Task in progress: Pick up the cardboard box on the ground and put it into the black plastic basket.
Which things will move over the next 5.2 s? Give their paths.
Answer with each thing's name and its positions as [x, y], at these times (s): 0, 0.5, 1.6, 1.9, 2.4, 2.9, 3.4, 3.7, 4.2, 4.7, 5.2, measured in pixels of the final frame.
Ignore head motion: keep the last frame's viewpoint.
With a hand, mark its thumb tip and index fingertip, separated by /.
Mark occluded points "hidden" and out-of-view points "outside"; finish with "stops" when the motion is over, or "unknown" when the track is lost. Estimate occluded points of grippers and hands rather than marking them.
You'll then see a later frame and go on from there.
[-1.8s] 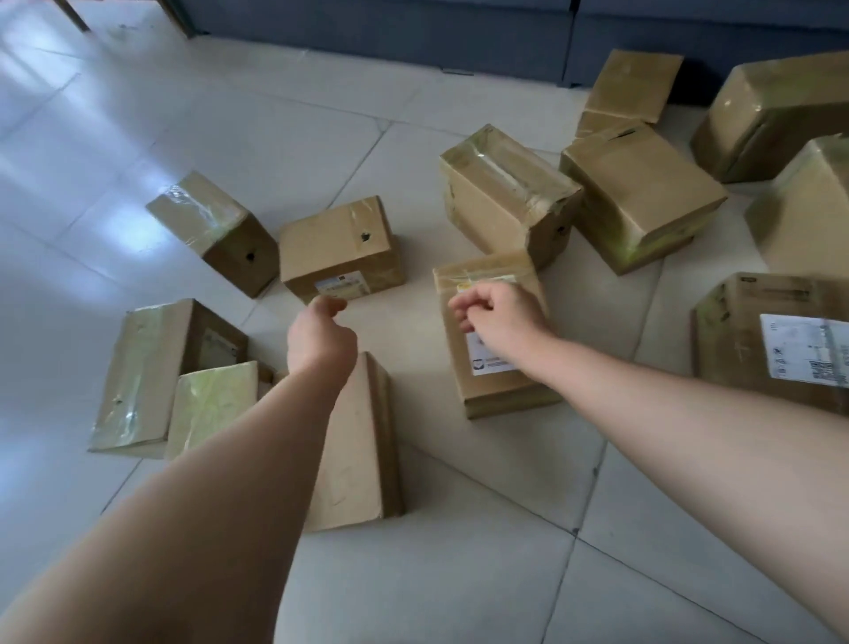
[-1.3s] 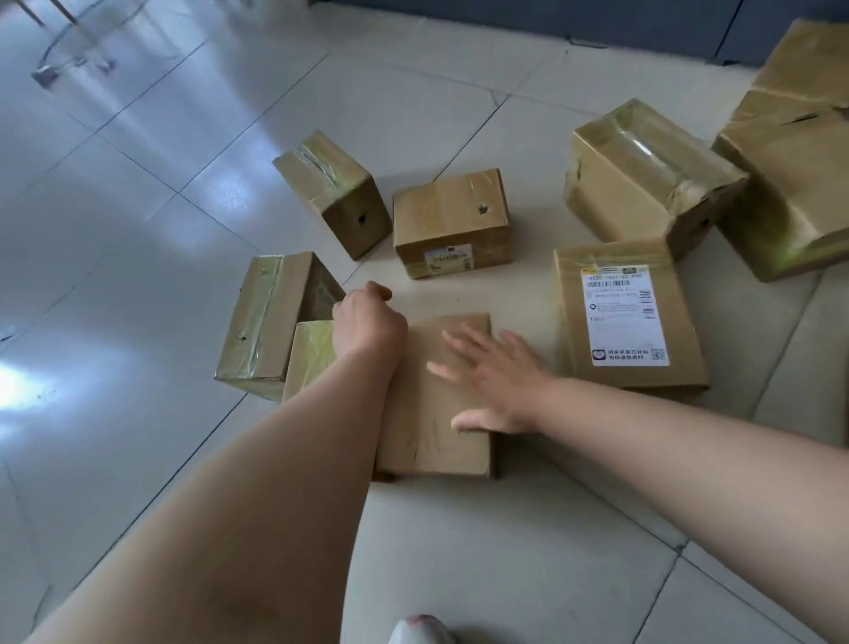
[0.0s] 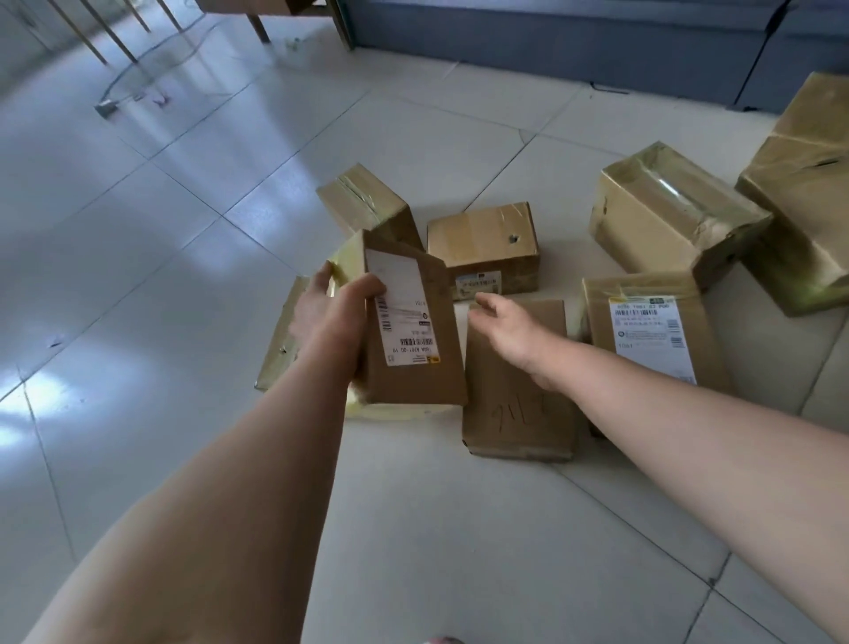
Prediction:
plain cardboard box with handwriting: [519, 385] [519, 385] [533, 427] [564, 447] hidden hidden hidden hidden hidden hidden hidden
labelled cardboard box marked 1-6: [402, 325] [469, 304] [520, 319] [541, 306] outside hidden hidden hidden hidden hidden hidden
left hand: [382, 282]/[327, 254] [428, 274]/[430, 283] [439, 277]/[506, 310] [442, 247]/[527, 283] outside unknown
right hand: [469, 309]/[474, 288] [523, 261]/[516, 250] [584, 266]/[532, 303] [634, 224]/[562, 279] unknown

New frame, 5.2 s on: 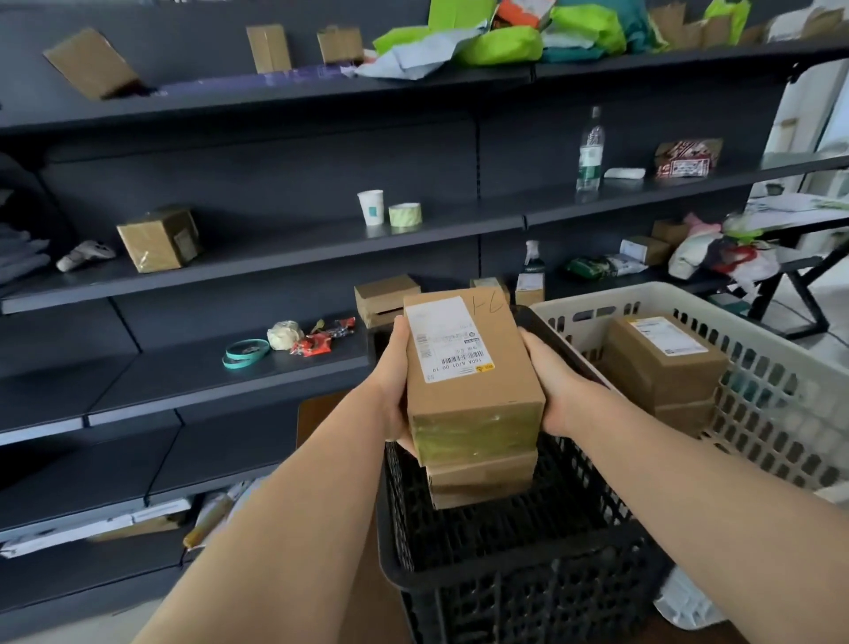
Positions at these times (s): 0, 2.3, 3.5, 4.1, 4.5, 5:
left hand: [406, 309]/[455, 375] outside outside outside outside outside
right hand: [508, 325]/[479, 354] outside outside outside outside outside

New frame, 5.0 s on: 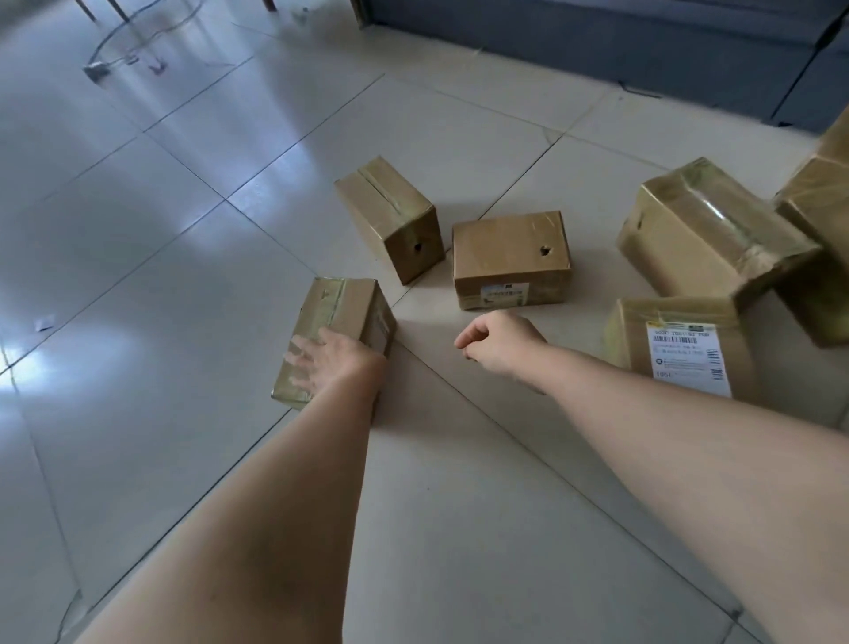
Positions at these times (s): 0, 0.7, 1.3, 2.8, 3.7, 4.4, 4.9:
taped, labelled cardboard box marked 1-9: [338, 339] [438, 335] [677, 257] outside outside hidden hidden
left hand: [369, 368]/[317, 333] [456, 353]/[393, 321] [664, 282]/[649, 263] outside outside unknown
right hand: [472, 344]/[454, 347] [525, 354]/[515, 351] [770, 262]/[739, 285] outside outside unknown

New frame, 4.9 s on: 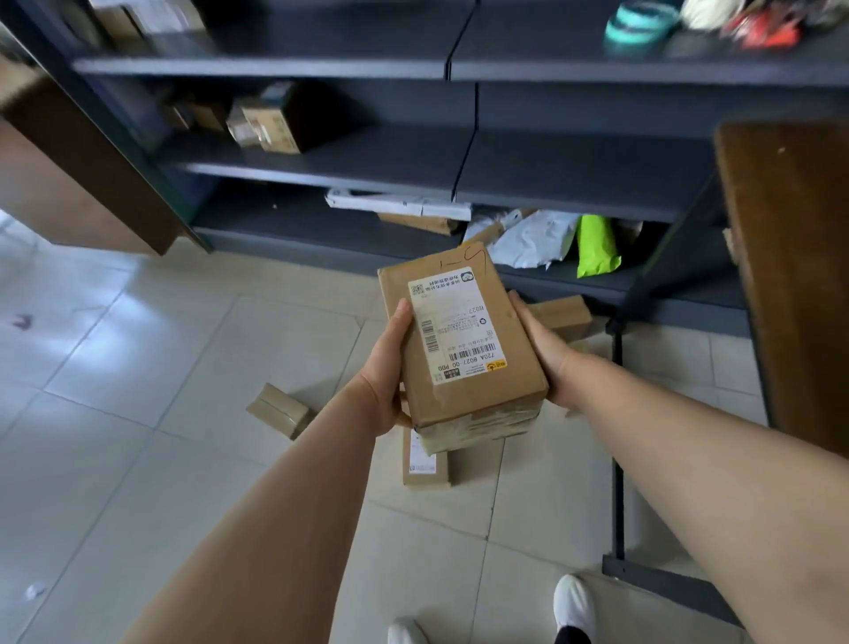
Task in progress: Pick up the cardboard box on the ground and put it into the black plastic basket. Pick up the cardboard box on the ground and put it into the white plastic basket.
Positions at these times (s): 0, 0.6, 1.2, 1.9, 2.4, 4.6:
taped, labelled cardboard box marked 1-9: [460, 339] [568, 198] hidden hidden hidden hidden
dark printed cardboard box with label: [480, 433] [644, 392] hidden hidden hidden hidden
left hand: [416, 298]/[439, 333] [522, 128]/[510, 214] unknown
right hand: [509, 292]/[473, 333] [676, 114]/[606, 205] unknown

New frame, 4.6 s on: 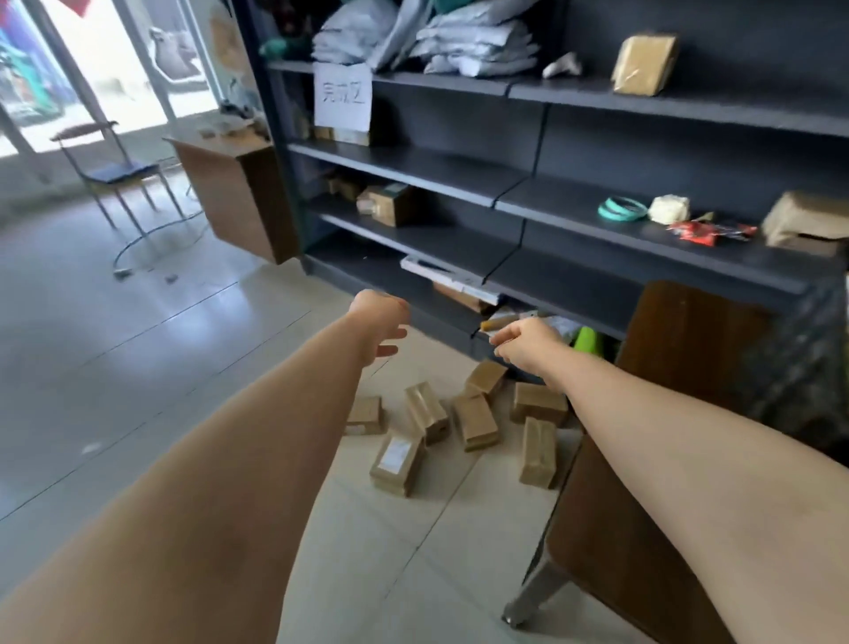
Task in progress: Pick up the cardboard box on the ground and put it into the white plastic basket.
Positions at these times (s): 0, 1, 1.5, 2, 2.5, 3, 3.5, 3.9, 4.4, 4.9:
cardboard box with white label and taped end: [397, 462] [397, 462] [397, 462] [397, 462] [397, 462] [389, 439] [374, 426] stops
clear-taped cardboard box with torn hole: [427, 412] [427, 412] [427, 412] [427, 412] [424, 405] [426, 407] [416, 413] [423, 414] [422, 428] [410, 419]
left hand: [402, 316]/[410, 308] [345, 327]/[351, 327] [361, 352]/[368, 352] [380, 402]/[384, 398] [408, 431]/[407, 422] [400, 441]/[392, 414] [410, 415]/[405, 412] [425, 425]/[410, 405] [408, 427]/[413, 421] [422, 436]/[421, 422]
right hand: [502, 347]/[491, 346] [430, 334]/[420, 337] [431, 357]/[421, 356] [414, 406]/[409, 404] [432, 415]/[439, 408] [422, 417]/[441, 409] [427, 421]/[429, 418] [436, 428]/[437, 428] [446, 433]/[442, 426] [460, 442]/[472, 426]

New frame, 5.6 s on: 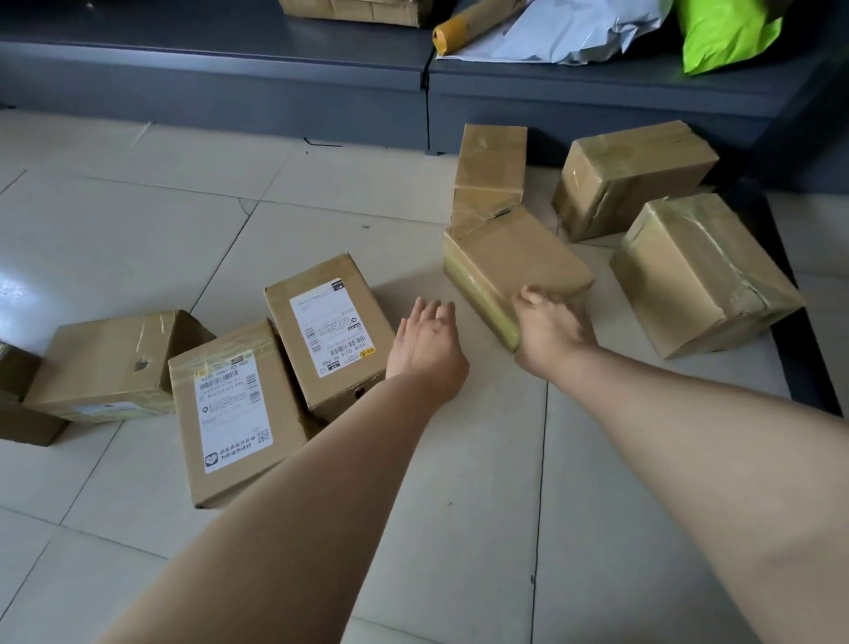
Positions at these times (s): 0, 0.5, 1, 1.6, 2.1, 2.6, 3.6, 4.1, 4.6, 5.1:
clear-taped cardboard box with torn hole: [332, 335] [332, 335] [332, 335] [332, 335] [332, 335] [332, 335] [375, 258] [482, 328] [437, 329] [425, 398]
cardboard box with yellowish taped sides: [516, 270] [516, 317] [488, 332] [469, 343] [476, 364] [441, 400] [441, 400] [441, 400] [448, 456] [401, 560]
left hand: [439, 340]/[446, 305] [511, 337]/[471, 318] [518, 352]/[421, 327] [442, 360]/[448, 356] [417, 393]/[422, 395] [325, 366]/[335, 338] [333, 260]/[303, 249] [428, 289]/[416, 321] [352, 291]/[416, 346] [301, 359]/[399, 380]
right hand: [525, 338]/[515, 309] [576, 304]/[576, 330] [523, 353]/[526, 368] [492, 318]/[511, 359] [510, 346]/[514, 331] [425, 315]/[410, 306] [404, 229]/[411, 238] [525, 295]/[520, 319] [478, 286]/[451, 352] [465, 363]/[431, 396]

